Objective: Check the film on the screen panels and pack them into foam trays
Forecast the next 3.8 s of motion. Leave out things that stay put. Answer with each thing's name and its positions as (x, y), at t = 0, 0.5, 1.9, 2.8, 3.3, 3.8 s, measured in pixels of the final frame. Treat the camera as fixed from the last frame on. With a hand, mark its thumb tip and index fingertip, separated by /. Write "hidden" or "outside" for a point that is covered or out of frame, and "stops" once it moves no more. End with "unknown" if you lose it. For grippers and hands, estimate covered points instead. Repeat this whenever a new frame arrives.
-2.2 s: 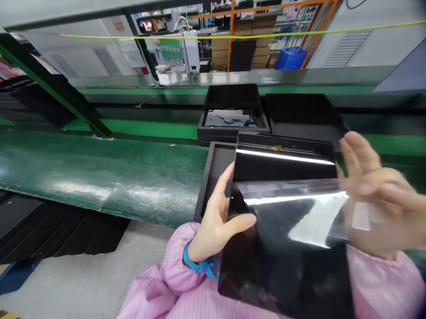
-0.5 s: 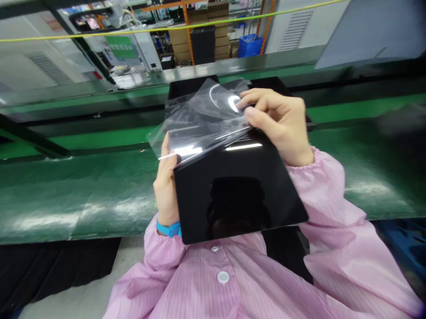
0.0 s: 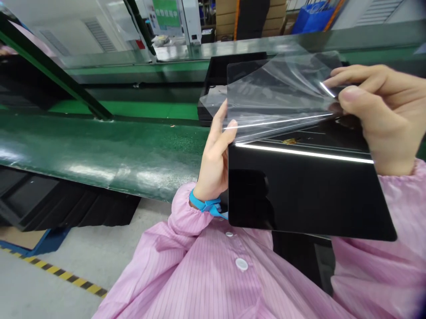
black screen panel with clear film: (300, 155) (291, 158) (418, 158) (314, 209) (323, 187) (269, 200)
left hand: (233, 123)/(235, 94) (228, 125)/(229, 106) (289, 211)/(305, 156) (273, 195)/(254, 125) (282, 222)/(251, 117) (238, 175)/(229, 138)
right hand: (340, 89)/(346, 116) (317, 101)/(323, 121) unknown

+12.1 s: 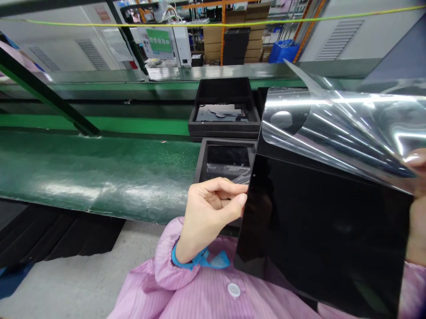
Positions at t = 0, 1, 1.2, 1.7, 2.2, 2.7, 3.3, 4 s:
black screen panel with clear film: (329, 204) (335, 210) (332, 206) (327, 205) (320, 201) (255, 195) (245, 208) (244, 213)
left hand: (251, 198)/(250, 193) (255, 203)/(252, 199) (252, 195)/(250, 197) (264, 216)/(262, 189) (260, 213)/(255, 180) (216, 171)/(226, 168) (208, 196)/(203, 182) (201, 205)/(198, 194)

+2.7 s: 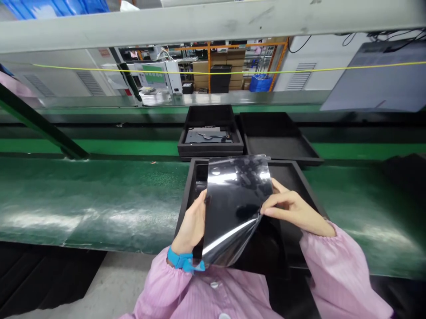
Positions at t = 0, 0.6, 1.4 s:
black screen panel with clear film: (238, 213) (228, 227) (228, 232)
left hand: (202, 191)/(212, 187) (194, 217)/(191, 203) (186, 227)/(184, 215)
right hand: (261, 212)/(261, 215) (265, 177)/(281, 190) unknown

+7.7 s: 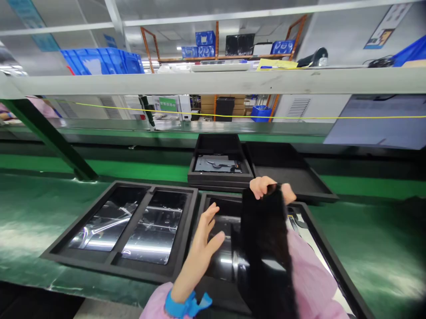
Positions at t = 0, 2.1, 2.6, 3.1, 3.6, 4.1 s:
black screen panel with clear film: (266, 253) (250, 237) (224, 251) (227, 244) (237, 230) (263, 227)

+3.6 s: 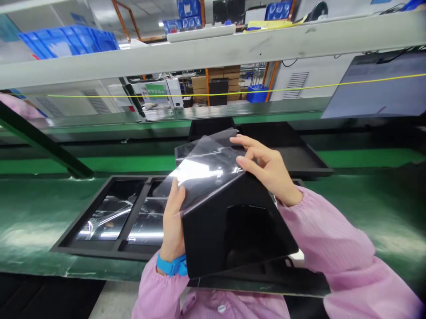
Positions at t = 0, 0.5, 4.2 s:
black screen panel with clear film: (230, 208) (254, 203) (219, 211)
left hand: (183, 186)/(178, 172) (194, 179)/(188, 158) (186, 197)/(176, 192)
right hand: (237, 159)/(248, 171) (254, 150)/(264, 165) (260, 238)/(284, 245)

